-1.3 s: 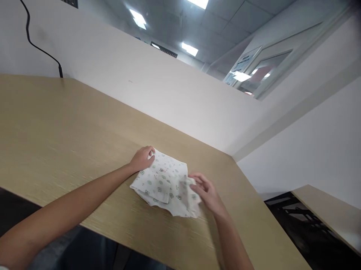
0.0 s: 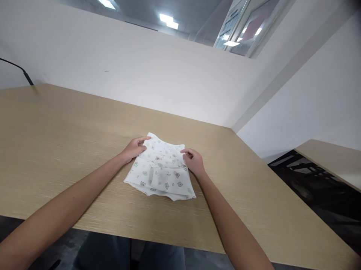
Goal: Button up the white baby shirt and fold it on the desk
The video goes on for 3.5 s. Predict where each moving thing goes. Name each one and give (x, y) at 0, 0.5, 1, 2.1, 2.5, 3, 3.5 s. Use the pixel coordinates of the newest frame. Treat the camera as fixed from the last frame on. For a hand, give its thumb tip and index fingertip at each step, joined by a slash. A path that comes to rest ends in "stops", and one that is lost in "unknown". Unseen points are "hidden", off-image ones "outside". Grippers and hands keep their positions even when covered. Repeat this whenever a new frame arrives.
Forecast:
white patterned baby shirt: (162, 169) (162, 169) (161, 169) (159, 182) (171, 149) (165, 158) (164, 160)
left hand: (149, 149)/(151, 138) (148, 145)/(144, 131) (150, 142)/(150, 140) (143, 169)/(145, 163) (145, 143)/(148, 143) (154, 167)/(145, 161) (154, 160)/(142, 160)
right hand: (185, 156)/(181, 153) (184, 153)/(188, 146) (183, 152)/(186, 146) (177, 171)/(175, 170) (189, 153)/(187, 154) (183, 171)/(181, 171) (176, 164)/(180, 171)

